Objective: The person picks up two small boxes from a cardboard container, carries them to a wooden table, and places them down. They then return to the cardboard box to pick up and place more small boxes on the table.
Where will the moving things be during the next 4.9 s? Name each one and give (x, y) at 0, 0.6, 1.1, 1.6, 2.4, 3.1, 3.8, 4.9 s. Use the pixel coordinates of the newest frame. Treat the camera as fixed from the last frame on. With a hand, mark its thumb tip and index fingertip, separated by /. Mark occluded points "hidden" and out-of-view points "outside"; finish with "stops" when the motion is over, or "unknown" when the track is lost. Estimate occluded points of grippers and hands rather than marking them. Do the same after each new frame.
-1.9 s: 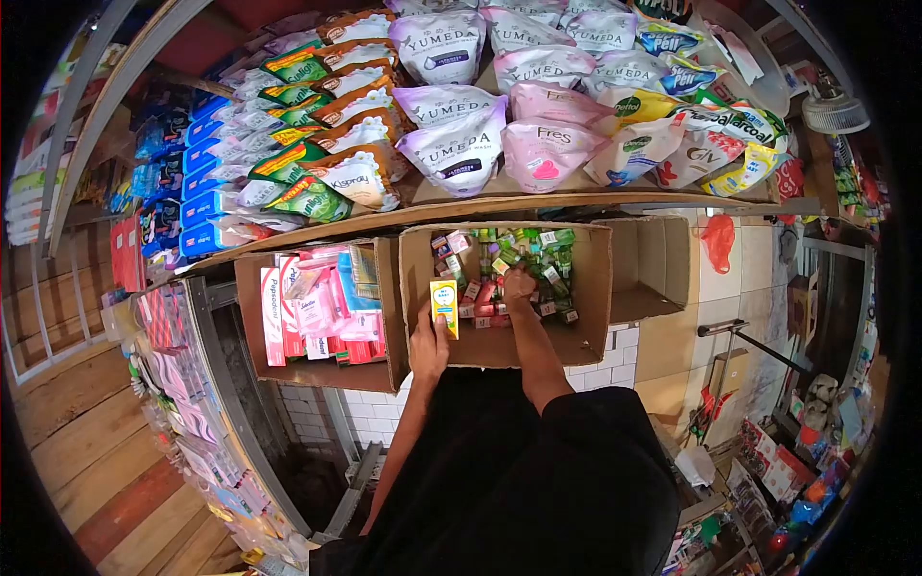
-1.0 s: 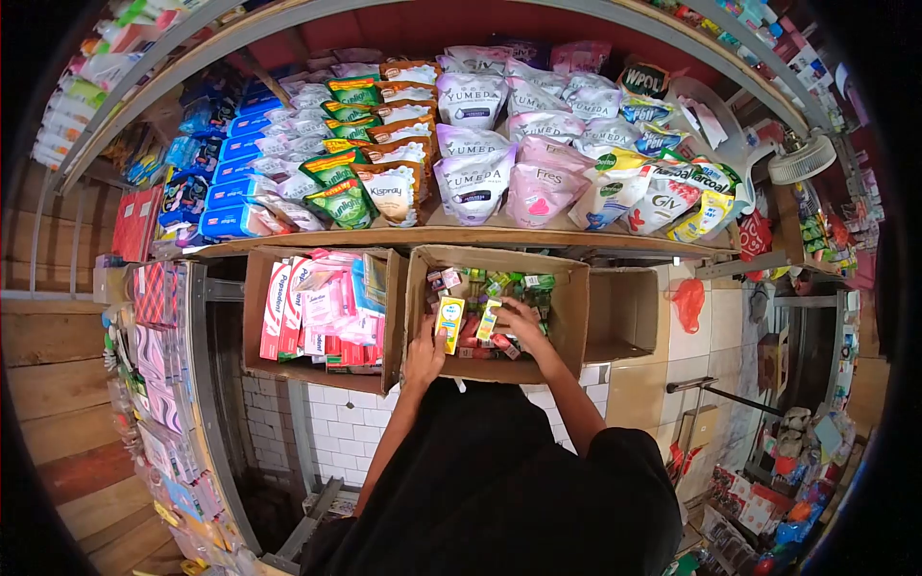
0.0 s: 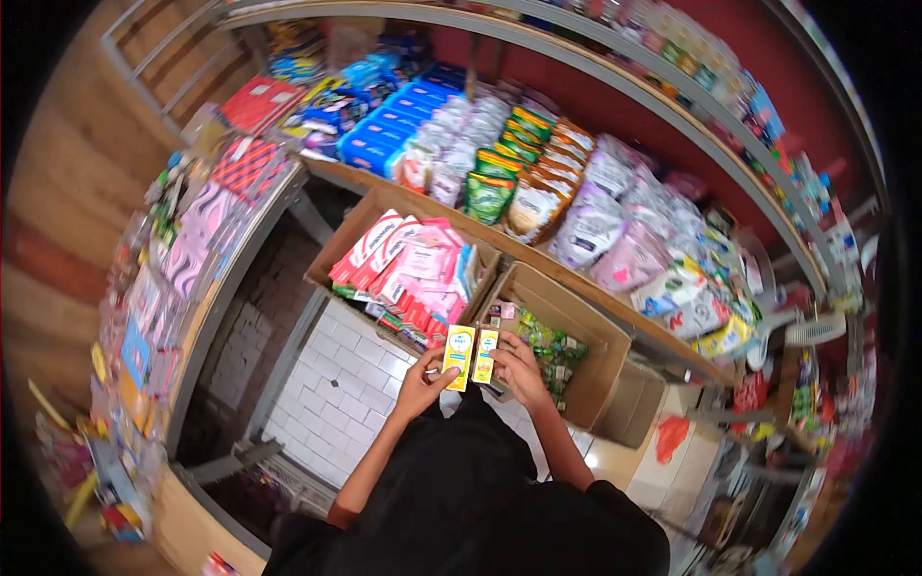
larger yellow and white box: (458, 357) (415, 425) (357, 525) outside outside outside outside outside
smaller yellow and white box: (486, 356) (436, 404) (371, 498) (335, 561) outside outside stops
left hand: (455, 371)/(449, 349) (428, 434)/(407, 421) (375, 525)/(358, 517) (353, 573)/(343, 570) outside outside outside outside
right hand: (493, 351)/(490, 332) (438, 395)/(426, 380) (367, 491)/(360, 486) (328, 557)/(326, 554) outside outside outside outside

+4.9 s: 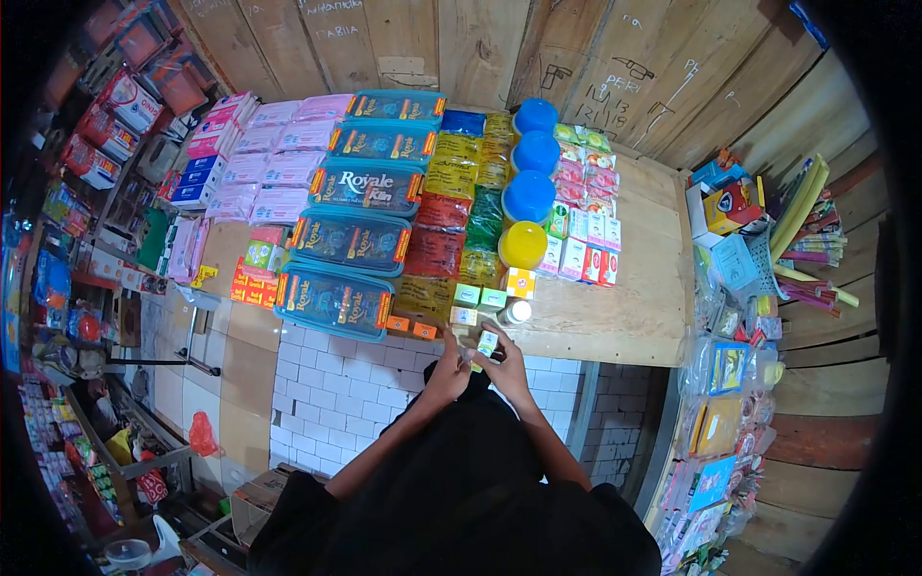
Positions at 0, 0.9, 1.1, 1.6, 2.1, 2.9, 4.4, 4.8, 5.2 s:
smaller yellow and white box: (486, 346) (489, 341) (490, 338) (490, 326) stops
left hand: (467, 362)/(443, 320) (478, 374)/(472, 337) (479, 373)/(473, 338) (483, 364)/(478, 331) (474, 371)/(471, 341) (438, 367)/(435, 337) (458, 387)/(452, 385) (418, 384)/(412, 379) (441, 384)/(441, 391)
right hand: (472, 353)/(484, 323) (484, 353)/(497, 327) (488, 350)/(497, 332) (486, 338)/(495, 327) (486, 341)/(494, 335) (436, 342)/(441, 325) (504, 414)/(514, 419) (481, 411)/(492, 410) (475, 376)/(476, 376)

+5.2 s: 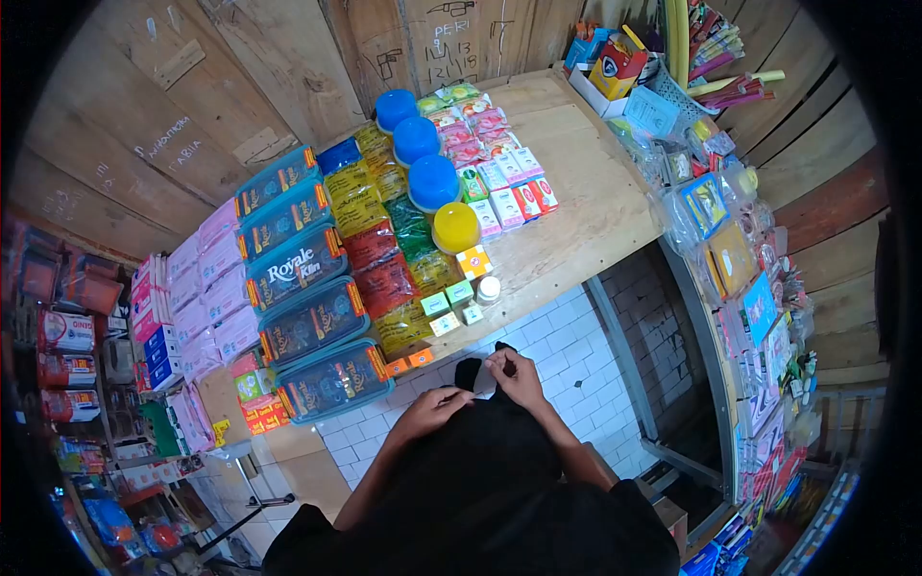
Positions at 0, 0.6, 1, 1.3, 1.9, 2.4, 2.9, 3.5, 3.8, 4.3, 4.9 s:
left hand: (464, 393)/(470, 398) (447, 350)/(429, 328) (443, 355)/(426, 331) (463, 387)/(471, 392) (500, 428)/(489, 413) (479, 411)/(466, 400) (528, 439)/(521, 427) (580, 492)/(578, 481) (556, 522)/(556, 510) outside outside
right hand: (490, 365)/(491, 364) (456, 358)/(461, 316) (473, 356)/(478, 331) (520, 401)/(524, 405) (512, 469)/(513, 470) (485, 509)/(489, 506) (479, 515)/(476, 513) (514, 561)/(512, 560) outside outside outside

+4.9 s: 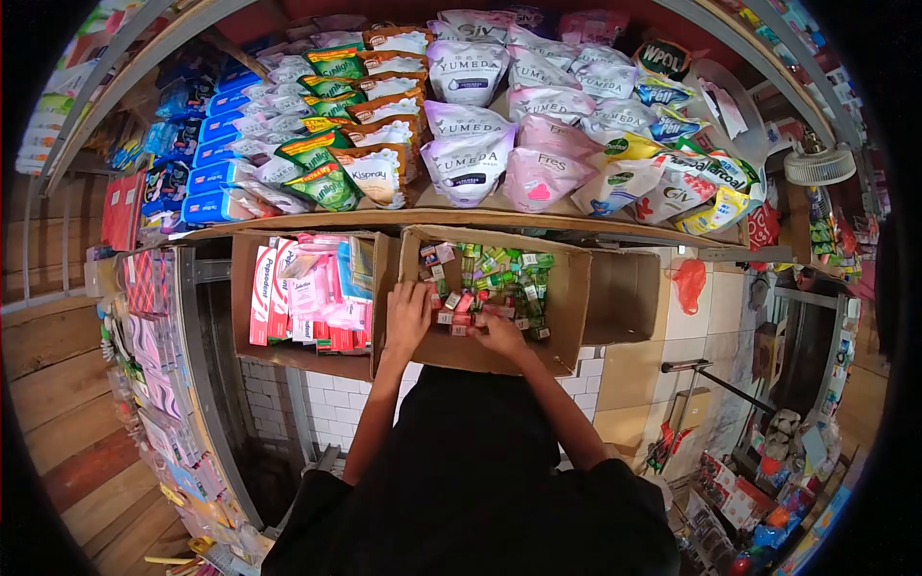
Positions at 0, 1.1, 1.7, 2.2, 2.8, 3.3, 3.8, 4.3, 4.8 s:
small pink and white box: (444, 252) (448, 267) (450, 268) (438, 285) (436, 288) stops
small blue and white box: (428, 255) (428, 255) (428, 255) (428, 255) (428, 255) (438, 256) (442, 259) (465, 267) (477, 294)
left hand: (427, 296)/(428, 288) (424, 299)/(425, 289) (425, 293)/(424, 278) (438, 301)/(424, 270) (439, 304)/(421, 275) (439, 302)/(422, 274) (440, 305)/(425, 275) stops
right hand: (471, 330)/(481, 328) (445, 266)/(436, 254) (450, 285)/(458, 259) (449, 300)/(451, 266) (435, 266)/(435, 253) (449, 264)/(450, 251) (442, 267)/(453, 258) (455, 279)/(469, 262) (478, 313)/(486, 279)

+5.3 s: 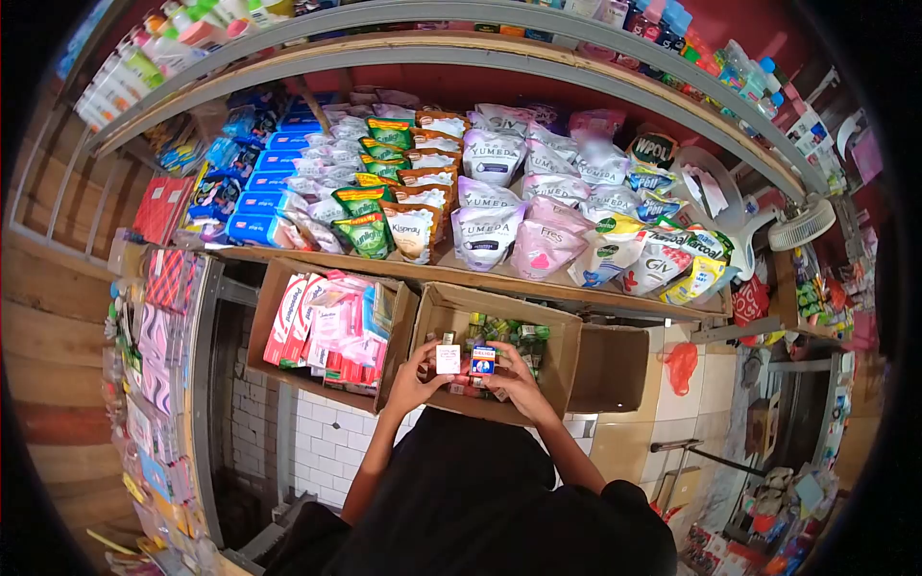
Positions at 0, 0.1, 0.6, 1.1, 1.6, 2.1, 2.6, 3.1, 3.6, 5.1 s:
small pink and white box: (448, 359) (450, 367) (434, 428) (376, 513) outside outside outside outside outside outside
small blue and white box: (483, 360) (485, 371) (457, 436) (372, 525) outside outside outside outside outside outside
left hand: (451, 378)/(440, 342) (455, 385)/(440, 350) (448, 445)/(420, 417) (393, 522)/(360, 506) outside outside outside outside outside outside
right hand: (486, 380)/(488, 345) (490, 388)/(490, 353) (475, 434)/(461, 399) (405, 508)/(376, 483) (356, 569)/(330, 558) outside outside outside outside outside

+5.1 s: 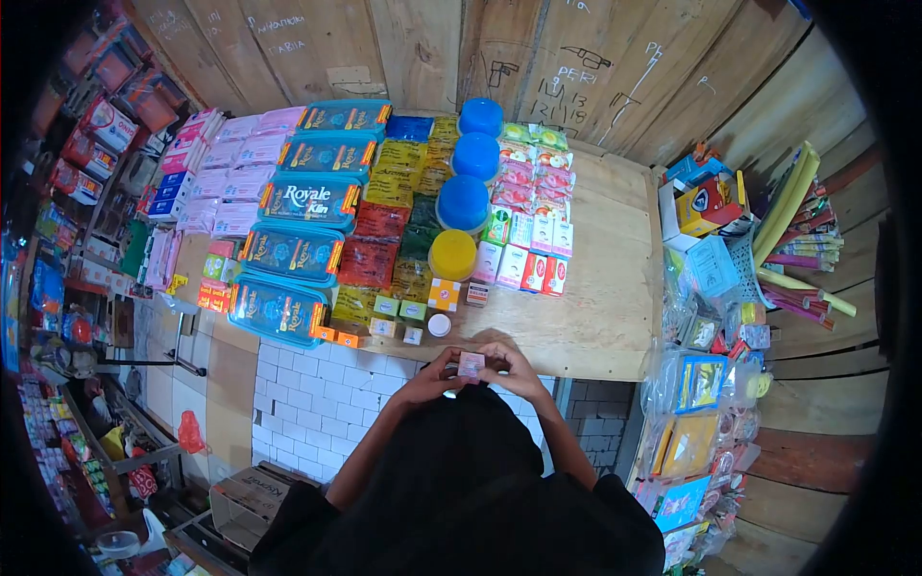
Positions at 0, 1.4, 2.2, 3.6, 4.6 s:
small pink and white box: (471, 366) (474, 318) stops
left hand: (468, 381)/(470, 356) (471, 373)/(459, 330) (473, 376)/(457, 336) (478, 371)/(460, 331) (436, 390)/(426, 393)
right hand: (480, 370)/(481, 354) (477, 332)/(485, 312) (476, 334)/(487, 312) (479, 332)/(488, 312) (442, 397)/(452, 404)

